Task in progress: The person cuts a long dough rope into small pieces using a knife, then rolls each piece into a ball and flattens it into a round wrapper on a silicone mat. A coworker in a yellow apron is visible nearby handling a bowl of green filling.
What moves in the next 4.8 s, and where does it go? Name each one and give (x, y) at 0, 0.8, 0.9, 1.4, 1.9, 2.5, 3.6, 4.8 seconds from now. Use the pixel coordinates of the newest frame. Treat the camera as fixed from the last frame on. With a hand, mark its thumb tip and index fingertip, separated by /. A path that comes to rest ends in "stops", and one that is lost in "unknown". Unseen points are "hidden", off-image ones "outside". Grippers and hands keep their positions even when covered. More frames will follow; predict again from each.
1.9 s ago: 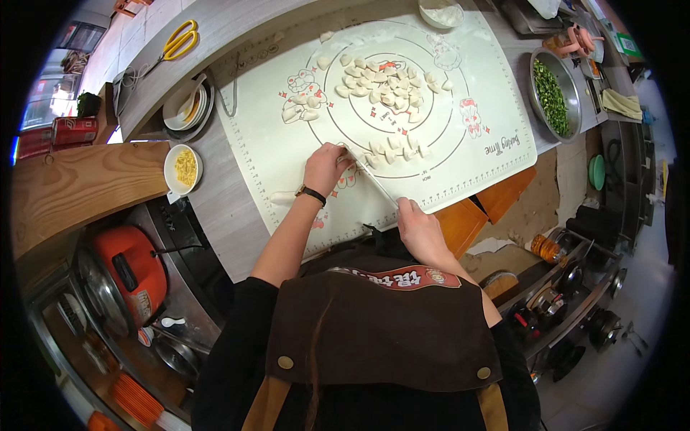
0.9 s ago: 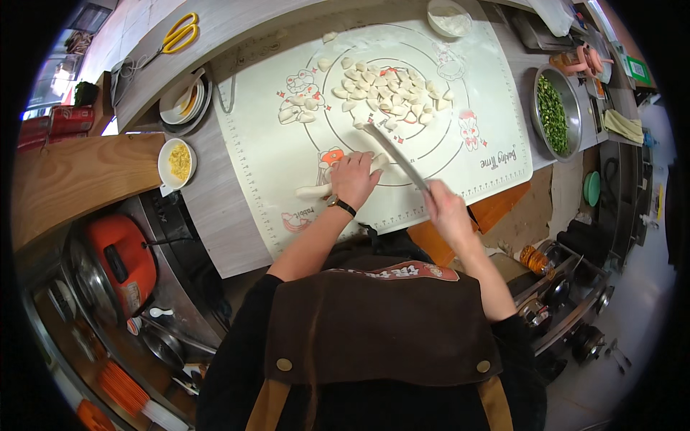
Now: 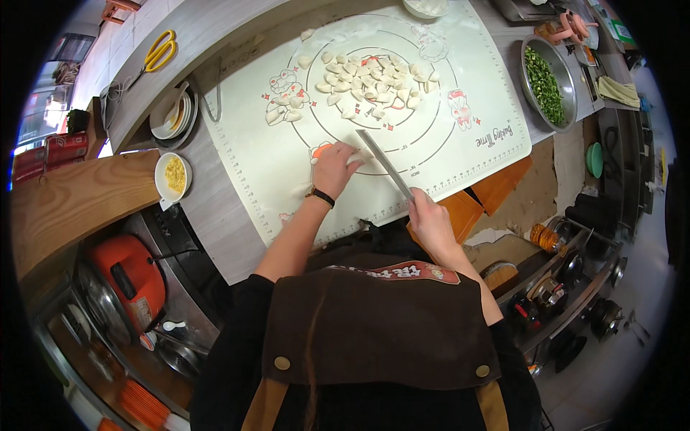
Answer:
cleaver with wooden handle: (392, 172) (376, 187) (376, 187) (369, 180) (361, 169) (355, 178) (346, 191) (333, 189)
long dough rope: (332, 172) (324, 180) (325, 180) (316, 177) (315, 181) (315, 189) (303, 191) (291, 183)
left hand: (360, 163)/(354, 153) (352, 175)/(344, 162) (354, 174)/(346, 161) (340, 166)/(335, 157) (340, 168)/(332, 156) (338, 181)/(333, 166) (322, 181)/(314, 173) (305, 171)/(298, 168)
right hand: (412, 204)/(414, 196) (402, 218)/(401, 209) (400, 219)/(400, 211) (393, 213)/(396, 205) (383, 198)/(385, 193) (381, 213)/(381, 205) (377, 217)/(377, 211) (367, 218)/(364, 208)

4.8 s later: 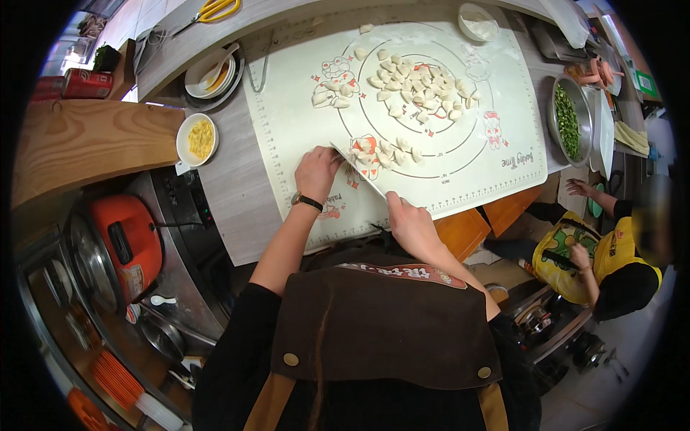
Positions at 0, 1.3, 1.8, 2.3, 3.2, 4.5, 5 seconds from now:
cleaver with wooden handle: (368, 181) (354, 190) (349, 185) (344, 186) (434, 69) (441, 40) (441, 40)
long dough rope: (321, 169) (314, 176) (309, 182) (314, 183) hidden hidden hidden
small rounded dough piece: hidden hidden hidden hidden hidden (364, 101) (391, 133)
left hand: (338, 160)/(331, 155) (324, 171)/(315, 168) (318, 180)/(310, 174) (318, 183)/(312, 176) (302, 94)/(293, 93) (359, 108)/(356, 86) (385, 133)/(385, 123)
right hand: (396, 215)/(395, 205) (387, 218)/(385, 208) (380, 212)/(379, 204) (375, 212)/(375, 204) (460, 96)/(455, 84) (414, 84)/(404, 71) (407, 133)/(406, 120)

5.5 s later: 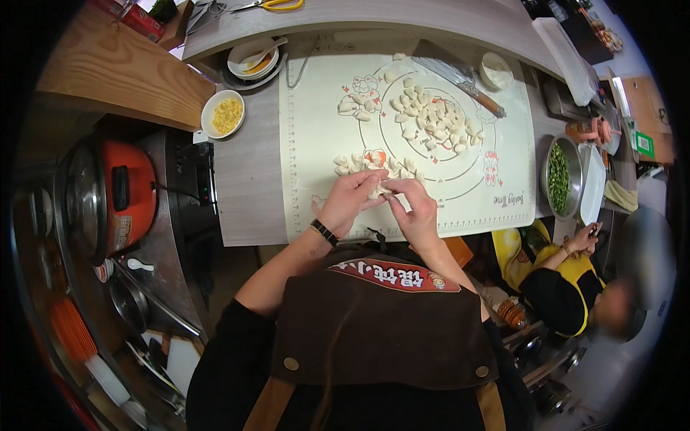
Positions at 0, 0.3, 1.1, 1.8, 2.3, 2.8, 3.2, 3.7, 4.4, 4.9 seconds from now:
small rounded dough piece: (375, 192) (363, 203) (342, 211) (335, 197) (344, 211) (353, 206) (347, 224) (340, 215) (350, 203) (318, 142)
left hand: (373, 176)/(384, 173) (363, 189)/(375, 185) (339, 201)/(346, 190) (330, 186)/(336, 174) (347, 195)/(353, 174) (350, 203)/(355, 197) (354, 221)/(356, 219) (338, 218)/(345, 207) (341, 202)/(353, 189) (327, 147)/(332, 132)
right hand: (389, 195)/(390, 185) (390, 194)/(391, 182) (349, 214)/(347, 208) (355, 206)/(351, 196) (350, 211)/(348, 198) (359, 203)/(357, 198) (359, 227)/(353, 217) (370, 209)/(370, 203) (357, 206)/(359, 205) (383, 206)/(381, 197)

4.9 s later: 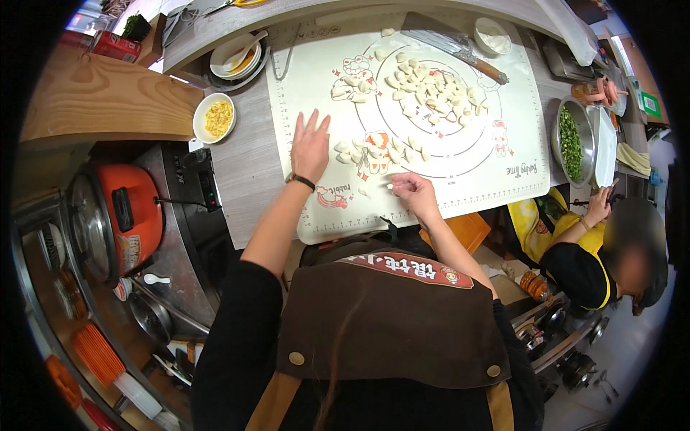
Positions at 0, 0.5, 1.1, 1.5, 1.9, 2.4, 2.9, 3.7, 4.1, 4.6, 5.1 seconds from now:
small dough piece: hidden hidden hidden hidden hidden hidden hidden (450, 117) (447, 123) (439, 154) (452, 139)
left hand: (325, 135)/(328, 119) (369, 181)/(370, 177) (366, 203)/(367, 201) (341, 197)/(343, 194) (334, 196)/(336, 190) (351, 182)/(353, 175) (362, 198)/(362, 189) (392, 163)/(397, 169) (406, 153)/(410, 156) (438, 154)/(437, 144) (405, 154)/(410, 153)
right hand: (392, 189)/(389, 179) (376, 186)/(376, 180) (379, 168)/(379, 165) (361, 142)/(363, 142) (355, 151)/(353, 145) (364, 190)/(362, 179) (408, 186)/(407, 185) (447, 121)/(456, 117) (445, 123)/(441, 121) (443, 145)/(434, 151) (460, 130)/(457, 124)

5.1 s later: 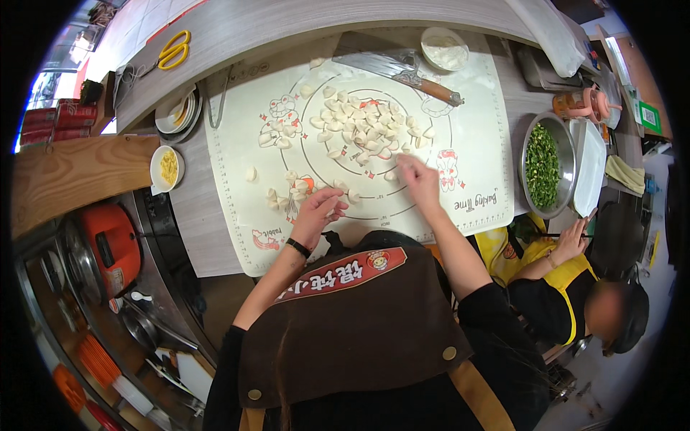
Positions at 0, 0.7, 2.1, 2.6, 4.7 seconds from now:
left hand: (333, 197)/(341, 194) (371, 197)/(378, 192) (379, 206)/(383, 211) (374, 200)/(378, 204) (291, 193)/(297, 190)
right hand: (400, 163)/(399, 156) (377, 206)/(372, 186) (384, 206)/(374, 194) (391, 187)/(391, 174) (354, 127)/(353, 105)

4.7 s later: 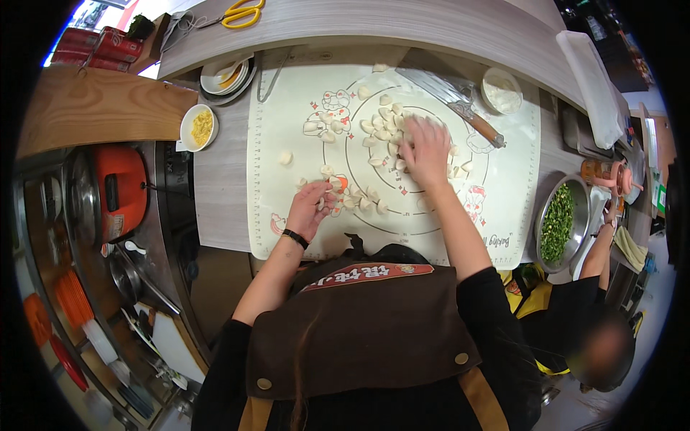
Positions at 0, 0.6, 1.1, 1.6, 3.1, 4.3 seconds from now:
small dough piece: hidden (381, 131) (335, 171) (355, 170) hidden hidden
left hand: (324, 186)/(329, 185) (316, 201)/(317, 187) (327, 215)/(322, 184) (330, 234)/(340, 211) (294, 222)/(307, 221) (280, 211)/(289, 219)
right hand: (402, 141)/(407, 120) (382, 139)/(378, 123) (348, 190)/(345, 175) (333, 238)/(330, 230) (335, 145)/(336, 124) (325, 167)/(329, 157)

